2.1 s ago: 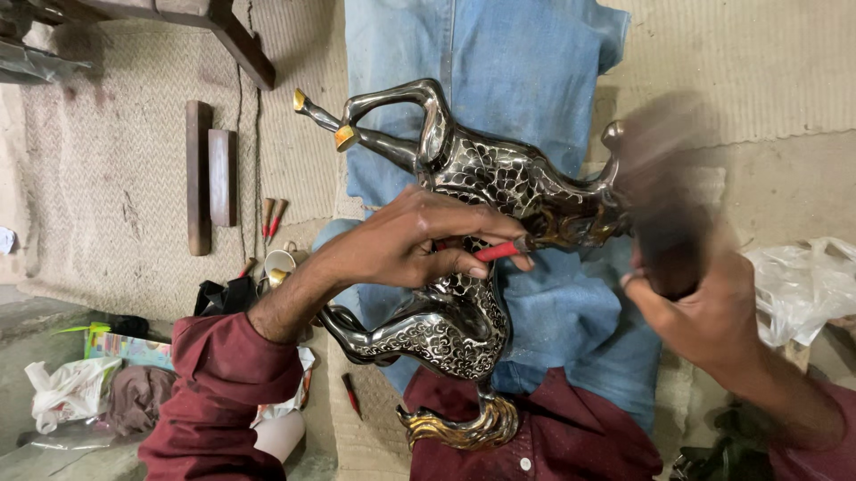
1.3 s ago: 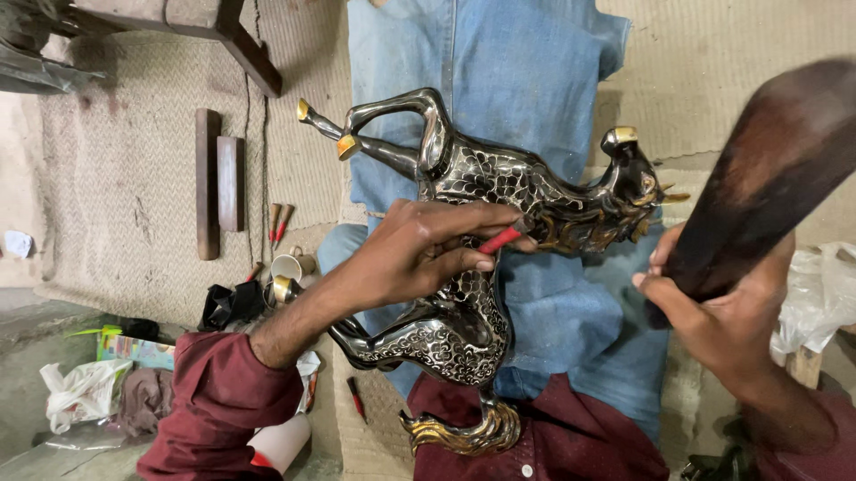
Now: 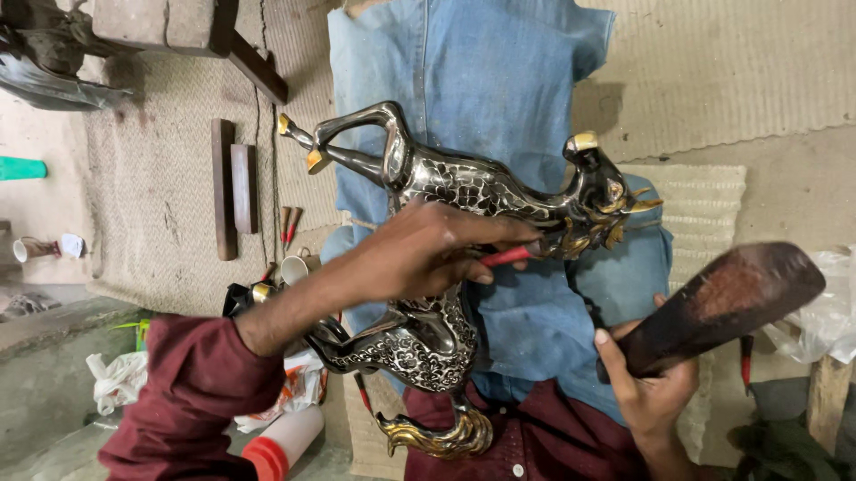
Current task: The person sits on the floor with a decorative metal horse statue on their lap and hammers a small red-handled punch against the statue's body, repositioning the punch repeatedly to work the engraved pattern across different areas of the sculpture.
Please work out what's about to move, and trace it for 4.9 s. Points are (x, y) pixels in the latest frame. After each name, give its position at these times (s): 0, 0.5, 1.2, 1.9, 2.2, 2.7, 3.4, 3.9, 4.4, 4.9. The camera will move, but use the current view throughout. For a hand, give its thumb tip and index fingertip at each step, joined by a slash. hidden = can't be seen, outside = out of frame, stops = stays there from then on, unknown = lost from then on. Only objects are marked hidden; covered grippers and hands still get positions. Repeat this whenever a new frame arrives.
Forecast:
small red-handled metal punch: (507, 255) (491, 248) (493, 217) (475, 212) (468, 215) (460, 208) (469, 211) (461, 199) (410, 152) (438, 145)
dark wooden paddle mallet: (716, 307) (715, 349) (620, 247) (563, 253) (617, 257) (545, 255) (576, 257) (561, 246) (637, 203) (699, 153)
left hand: (493, 285)/(540, 234) (471, 267)/(523, 232) (471, 235)/(522, 211) (452, 231)/(508, 204) (444, 231)/(502, 209) (440, 220)/(494, 195) (439, 231)/(501, 201) (444, 208)/(491, 180) (412, 177)/(421, 115) (430, 182)/(452, 114)
right hand: (602, 335)/(616, 343) (585, 318)/(619, 310) (567, 300)/(606, 255) (556, 301)/(595, 258) (557, 299)/(593, 259) (550, 303)/(587, 256) (541, 306)/(587, 266) (554, 292)/(583, 261) (567, 260)/(599, 246) (584, 204)/(640, 163)

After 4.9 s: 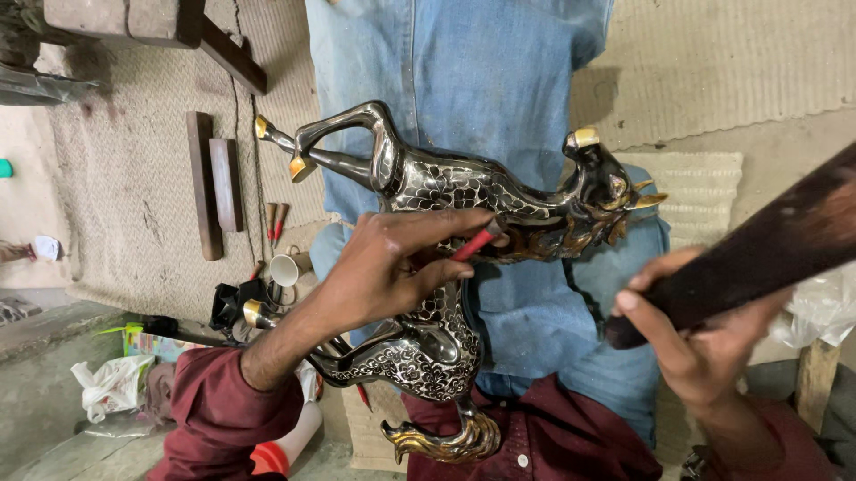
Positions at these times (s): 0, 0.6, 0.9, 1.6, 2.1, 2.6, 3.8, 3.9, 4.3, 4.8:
small red-handled metal punch: (475, 243) (485, 241) (489, 241) (496, 239) (496, 238) (494, 229) (427, 245) (430, 247) (432, 242) (436, 239)
dark wooden paddle mallet: (749, 254) (580, 219) (629, 199) (642, 186) (566, 226) (689, 174) (630, 191) (580, 184) (567, 135) (529, 166)
left hand: (468, 279)/(489, 215) (480, 278)/(501, 213) (482, 276)/(504, 213) (484, 273)/(510, 208) (485, 272)/(522, 216) (484, 264)/(508, 199) (439, 259)/(424, 210) (437, 261)/(425, 212) stops
right hand: (627, 294)/(683, 253) (609, 287)/(634, 214) (605, 289)/(649, 199) (609, 284)/(630, 210) (614, 282)/(629, 220) (615, 274)/(683, 189) (622, 269)/(674, 187) (619, 261)/(656, 171) (609, 241)/(626, 131) (624, 236)/(566, 174)

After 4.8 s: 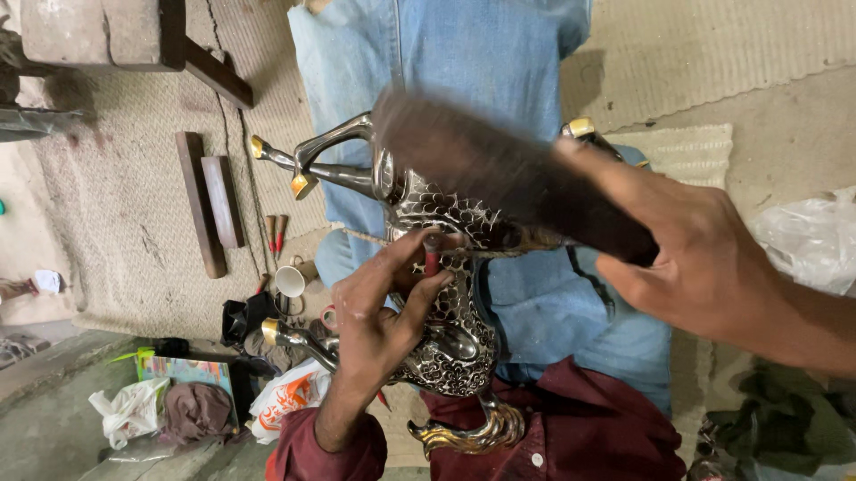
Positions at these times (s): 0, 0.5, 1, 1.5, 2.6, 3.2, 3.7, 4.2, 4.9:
small red-handled metal punch: (432, 258) (435, 264) (438, 255) (439, 255) (374, 250) (392, 283) (400, 277) (408, 272) hidden
dark wooden paddle mallet: (515, 178) (530, 225) (527, 191) (519, 207) (532, 166) (497, 223) (359, 272) (415, 221) (530, 216)
left hand: (439, 276)/(423, 237) (444, 274)/(432, 238) (445, 273)/(435, 234) (448, 269)/(438, 232) (401, 263)/(367, 227) (414, 289)/(371, 273) (420, 295)/(411, 284) (419, 280)/(401, 278) (422, 279)/(404, 270)
right hand: (613, 237)/(552, 185) (610, 239)/(545, 175) (604, 242)/(562, 156) (622, 232)/(557, 171) (620, 221)/(565, 136) (613, 193)/(492, 192) (527, 228)/(446, 197) (566, 195)/(441, 204) (593, 198)/(466, 185)

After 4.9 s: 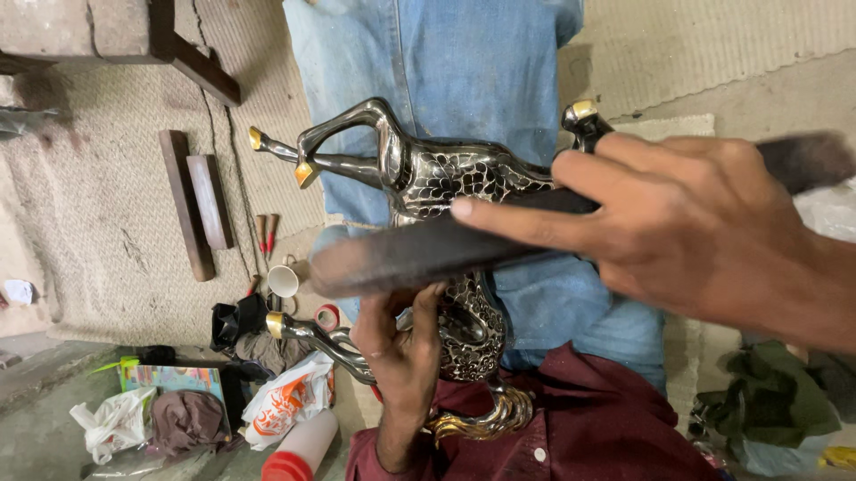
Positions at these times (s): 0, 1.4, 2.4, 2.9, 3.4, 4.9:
small red-handled metal punch: hidden (407, 273) (469, 275) (504, 276) (508, 289) (506, 293)
dark wooden paddle mallet: (542, 224) (442, 220) (652, 205) (730, 276) (778, 392) (695, 251)
left hand: (427, 288)/(409, 280) (424, 280)/(401, 258) (361, 297)/(323, 264) (490, 300)/(522, 256) (486, 315)/(533, 279) (490, 321)/(532, 277)
right hand: (599, 206)/(481, 196) (583, 201)/(466, 162) (630, 263)/(657, 215) (630, 326)/(674, 307) (663, 354)/(735, 348) (602, 303)/(671, 250)

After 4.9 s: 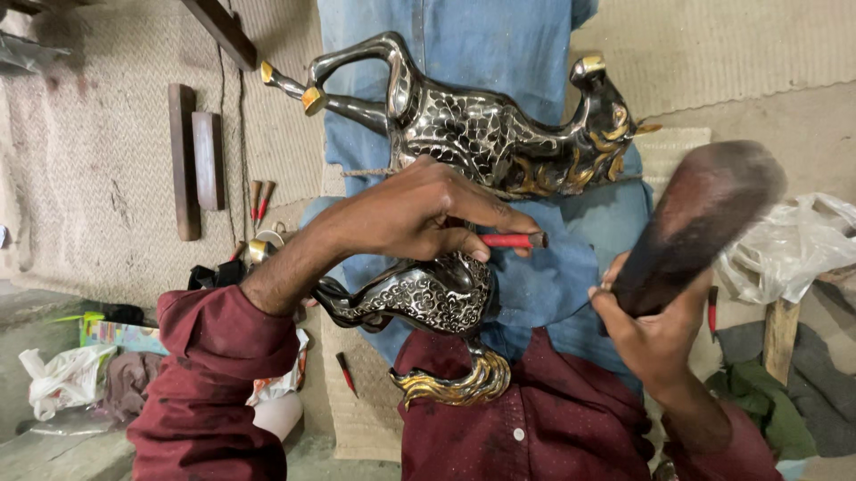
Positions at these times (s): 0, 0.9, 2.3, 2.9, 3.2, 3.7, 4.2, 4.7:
small red-handled metal punch: (508, 240) (503, 246) (493, 253) (490, 228) (489, 229) (495, 230) (495, 234) (499, 238)
dark wooden paddle mallet: (695, 230) (582, 256) (567, 259) (698, 227) (558, 228) (627, 201) (617, 223) (568, 236)
left hand: (489, 267)/(537, 226) (484, 268)/(523, 239) (476, 273)/(515, 235) (482, 257)/(507, 201) (480, 255)/(508, 200) (469, 249)/(507, 204) (482, 261)/(505, 216) (472, 258)/(519, 216)
right hand: (599, 280)/(672, 228) (608, 291)/(619, 266) (582, 298)/(602, 270) (602, 279)/(633, 256) (594, 265)/(610, 214) (595, 271)/(620, 219) (593, 280)/(603, 255) (594, 271)/(610, 219)

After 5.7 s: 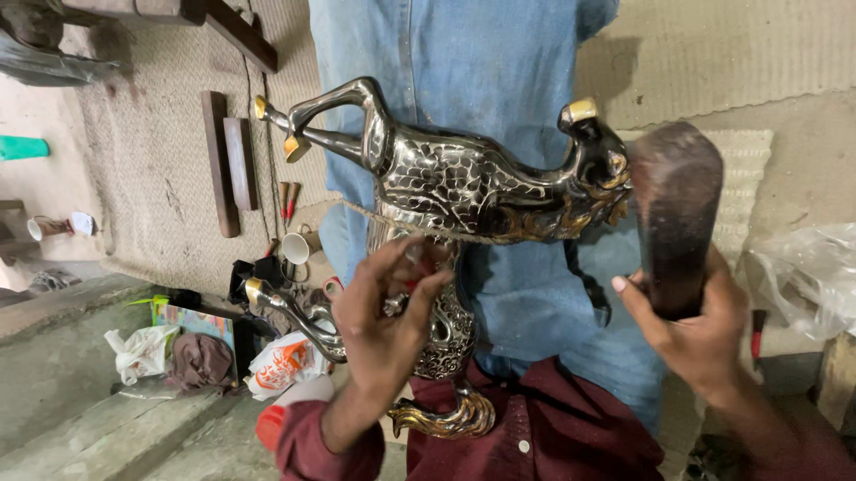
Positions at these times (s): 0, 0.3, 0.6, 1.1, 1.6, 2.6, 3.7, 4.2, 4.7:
small red-handled metal punch: (413, 265) (412, 271) (420, 268) (434, 262) (412, 265) (417, 266) (424, 273) (396, 275) (413, 274)
dark wooden paddle mallet: (675, 220) (587, 215) (528, 241) (515, 174) (553, 223) (489, 212) (553, 232) (533, 214) (492, 205)
left hand: (443, 271)/(417, 234) (436, 275)/(408, 253) (429, 287)/(413, 281) (447, 275)/(425, 242) (435, 273)/(397, 247) (426, 281)/(409, 269) (434, 274)/(413, 245) (425, 280)/(381, 256) (429, 275)/(396, 261)
right hand: (622, 283)/(655, 261) (628, 266)/(664, 197) (617, 273)/(632, 189) (603, 263)/(596, 158) (632, 241)/(549, 193) (600, 235)/(543, 178) (619, 228)/(534, 188) (635, 226)/(544, 185) (613, 227)/(577, 166)

